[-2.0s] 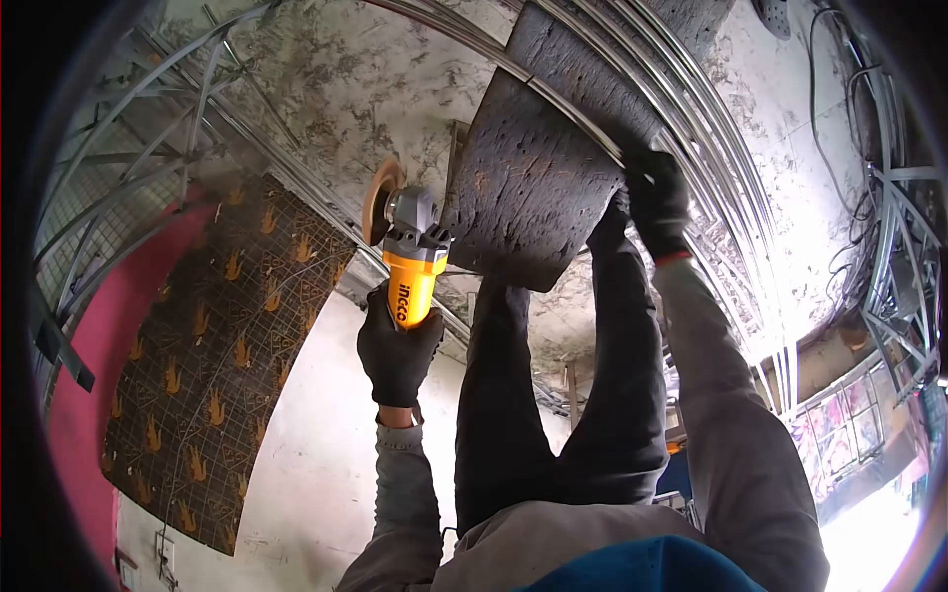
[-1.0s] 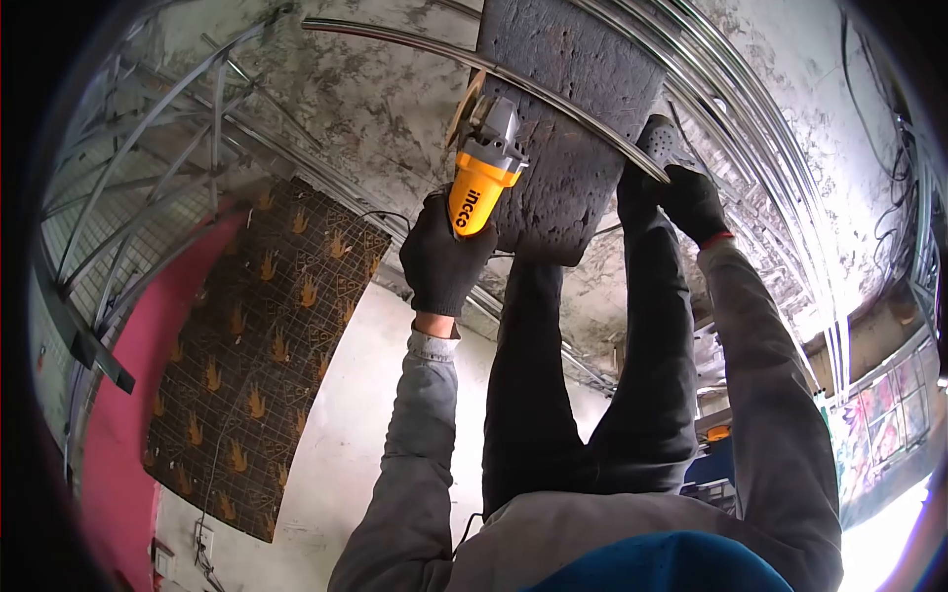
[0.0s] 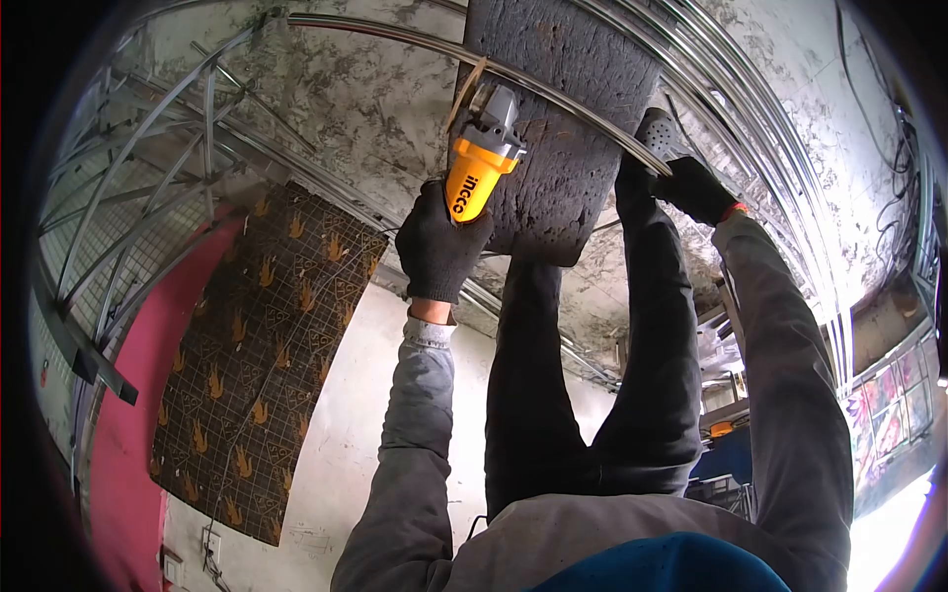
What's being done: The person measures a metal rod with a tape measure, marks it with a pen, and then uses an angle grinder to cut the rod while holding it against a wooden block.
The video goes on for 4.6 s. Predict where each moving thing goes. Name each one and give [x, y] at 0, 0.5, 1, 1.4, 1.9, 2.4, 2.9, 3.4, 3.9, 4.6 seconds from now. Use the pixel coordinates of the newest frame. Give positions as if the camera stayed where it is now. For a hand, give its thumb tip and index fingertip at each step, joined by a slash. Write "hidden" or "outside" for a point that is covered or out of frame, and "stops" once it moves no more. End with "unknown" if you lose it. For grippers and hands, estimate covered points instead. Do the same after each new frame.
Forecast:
yellow angle grinder: [480, 157] [481, 155] [485, 147] [480, 157] [486, 152] [453, 183] [390, 248] [393, 238] [390, 233] [360, 244]
curved steel rod: [652, 161] [651, 164] [653, 167] [683, 192] [682, 194] [684, 195] [688, 216] [741, 206] [759, 224] [773, 293]
left hand: [484, 210]/[451, 196] [482, 212]/[448, 190] [489, 206]/[452, 178] [484, 210]/[452, 185] [483, 211]/[450, 190] [455, 242]/[427, 216] [436, 298]/[404, 285] [439, 293]/[408, 280] [436, 290]/[400, 260] [400, 285]/[383, 265]
right hand: [651, 186]/[660, 194] [651, 186]/[660, 187] [651, 186]/[657, 184] [653, 184]/[658, 181] [655, 181]/[660, 179] [656, 180]/[662, 178] [644, 188]/[646, 168] [712, 177]/[717, 169] [714, 186]/[720, 174] [749, 269]/[752, 271]

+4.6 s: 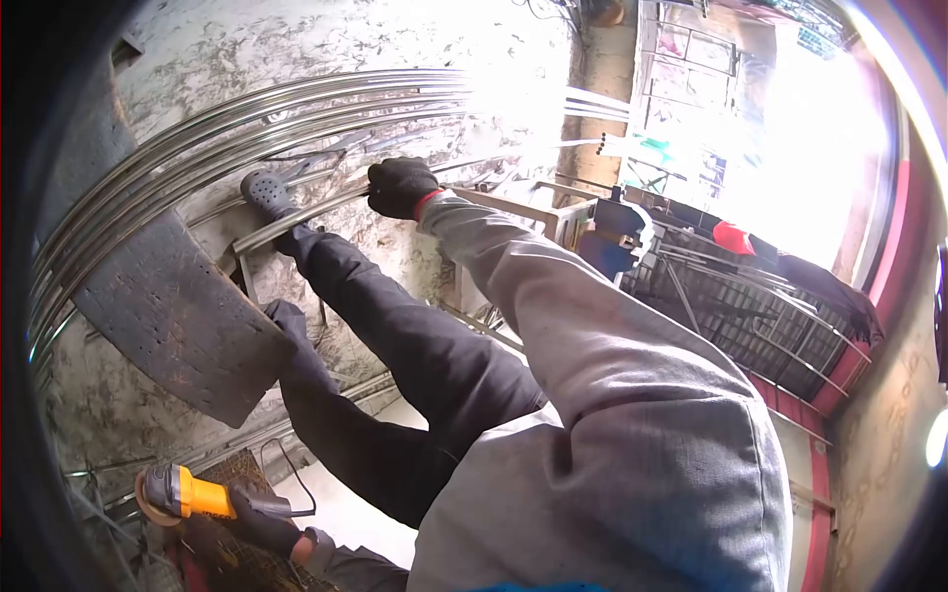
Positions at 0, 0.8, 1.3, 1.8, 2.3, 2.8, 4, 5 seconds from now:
yellow angle grinder: [195, 496] [199, 554] [187, 509] [160, 437] [159, 419] [185, 437] [225, 521] [198, 458]
curved steel rod: [415, 176] [433, 56] [528, 76] [571, 137] [558, 121] [521, 137] hidden hidden
curved steel rod: hidden hidden hidden hidden hidden hidden [246, 164] [235, 267]
left hand: [229, 492]/[219, 489] [226, 510]/[224, 503] [234, 474]/[234, 464] [222, 440]/[220, 427] [223, 415]/[229, 409] [240, 429]/[237, 428] [257, 508]/[256, 506] [234, 468]/[218, 478]
right hand: [375, 194]/[382, 189] [370, 57]/[379, 57] [504, 72]/[506, 75] [569, 137]/[567, 131] [544, 119]/[545, 117] [484, 147]/[486, 143] [222, 193]/[217, 182] [246, 269]/[236, 260]

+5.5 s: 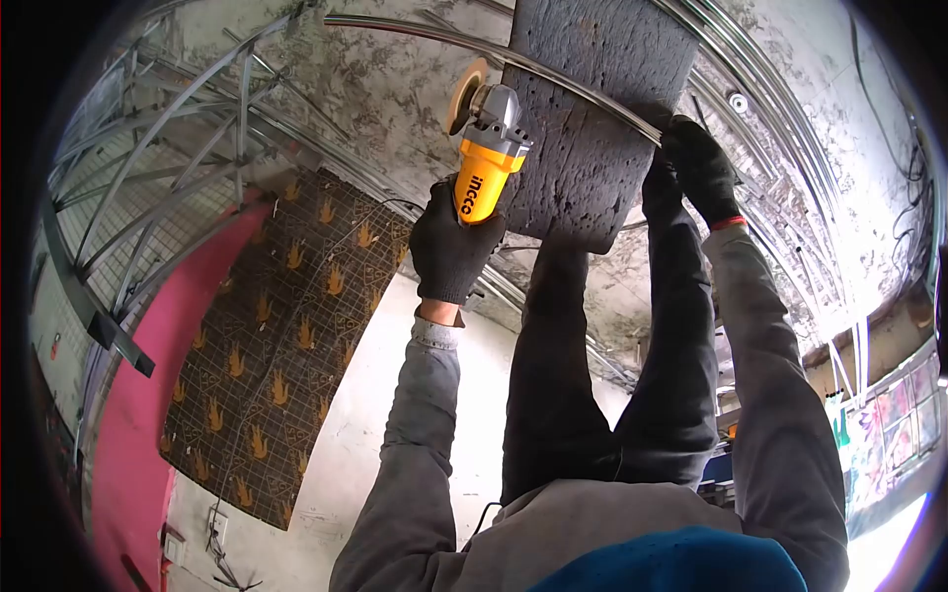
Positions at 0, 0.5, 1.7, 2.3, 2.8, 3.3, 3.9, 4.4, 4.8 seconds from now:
curved steel rod: [659, 141] [629, 137] [632, 135] [636, 135] [636, 134] [636, 134] [636, 134] [637, 133] [657, 145]
right hand: [664, 146]/[667, 136] [537, 94]/[536, 61] [535, 84]/[529, 67] [534, 84]/[531, 65] [533, 84]/[534, 67] [533, 84]/[532, 69] [536, 84]/[529, 64] [533, 83]/[526, 60] [675, 151]/[680, 146]

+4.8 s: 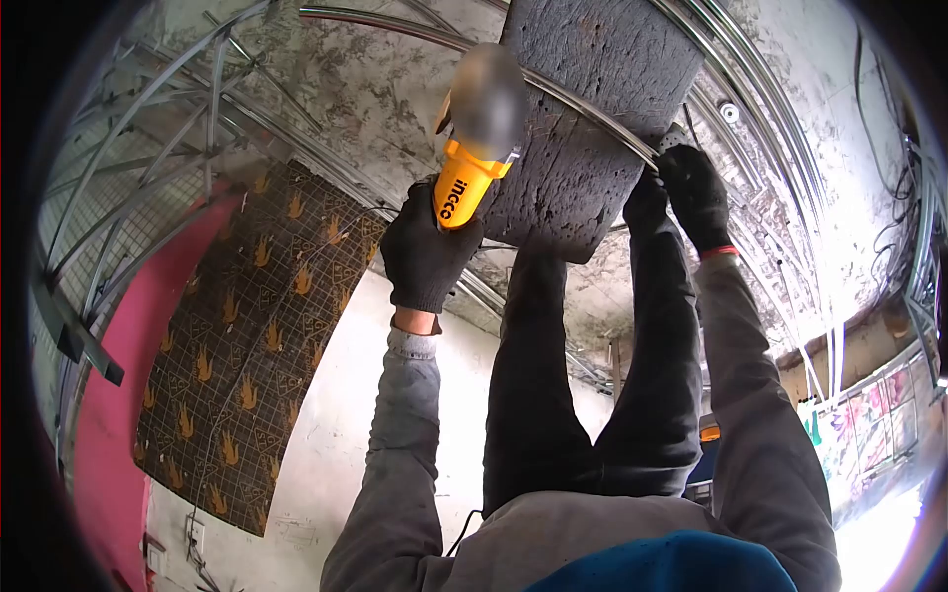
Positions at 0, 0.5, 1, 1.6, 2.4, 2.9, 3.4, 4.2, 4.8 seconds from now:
yellow angle grinder: [471, 166] [476, 157] [482, 155] stops
left hand: [473, 217]/[440, 188] [480, 210]/[447, 185] stops
right hand: [667, 163]/[673, 157] [653, 180]/[650, 158] [652, 181]/[651, 158] [650, 182]/[649, 160] [644, 184]/[648, 159] [642, 182]/[647, 159] unknown

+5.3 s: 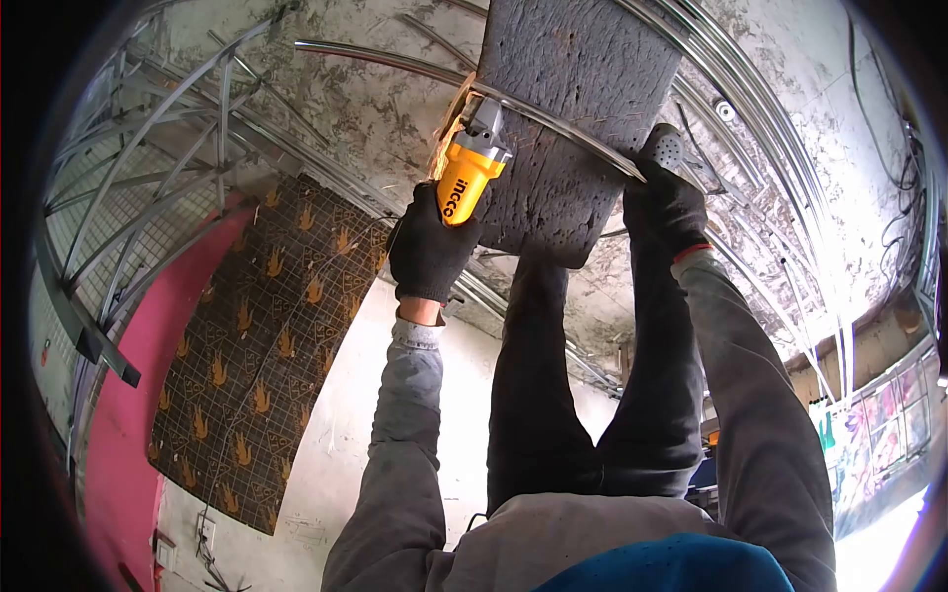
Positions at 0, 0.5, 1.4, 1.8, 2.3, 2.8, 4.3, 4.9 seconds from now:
yellow angle grinder: [470, 164] [475, 151] [471, 164] [471, 164] [469, 165] [431, 189] [419, 211] [337, 267]
curved steel rod: [635, 173] [636, 174] [636, 174] [636, 175] [670, 201] [667, 202] [679, 236] [789, 353]
left hand: [474, 217]/[440, 198] [473, 207]/[443, 188] [476, 217]/[442, 197] [475, 218]/[440, 197] [470, 219]/[440, 199] [448, 244]/[415, 224] [432, 258]/[404, 238] [380, 291]/[357, 270]
right hand: [631, 187]/[634, 162] [628, 187]/[632, 163] [629, 185]/[633, 162] [628, 185]/[634, 162] [628, 184]/[635, 163] [628, 185]/[636, 169] [629, 195]/[618, 174] [764, 325]/[767, 318]

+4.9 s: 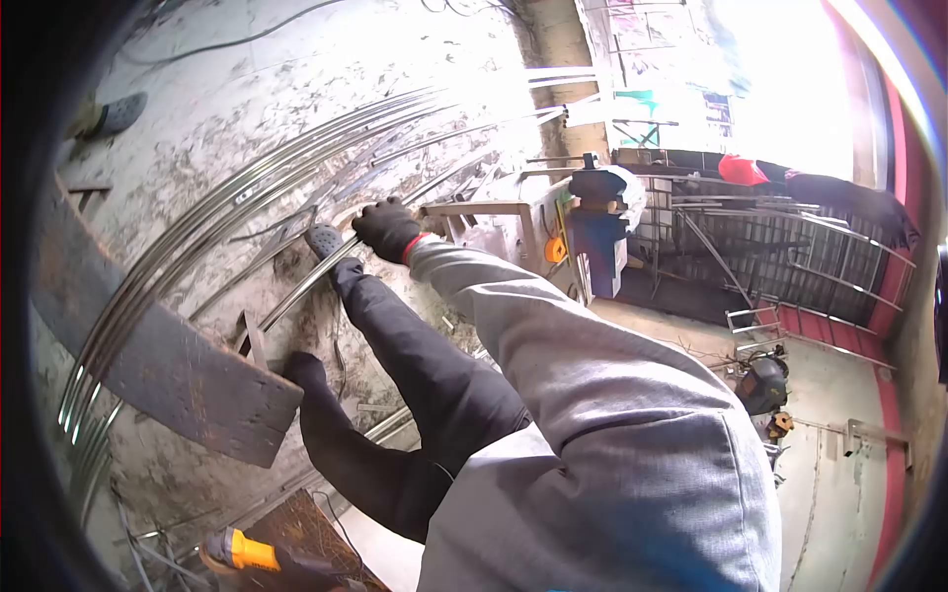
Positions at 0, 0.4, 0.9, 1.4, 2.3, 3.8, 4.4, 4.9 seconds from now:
yellow angle grinder: [249, 552] [241, 530] [231, 492] [250, 527] [283, 556] [200, 457] stops
curved steel rod: [407, 201] [466, 130] [498, 71] hidden hidden hidden hidden hidden
curved steel rod: hidden hidden hidden hidden [180, 275] [211, 337] stops
left hand: [268, 537]/[260, 542] [264, 502]/[258, 507] [261, 459]/[262, 462] [279, 519]/[287, 510] [306, 546]/[303, 545] [229, 472]/[215, 483] [224, 465]/[211, 478] [222, 463]/[210, 477]
right hand: [365, 238]/[362, 231] [442, 145]/[439, 139] [476, 69]/[479, 67] [504, 102]/[506, 89] [194, 275]/[187, 260] [218, 350]/[208, 333] stops

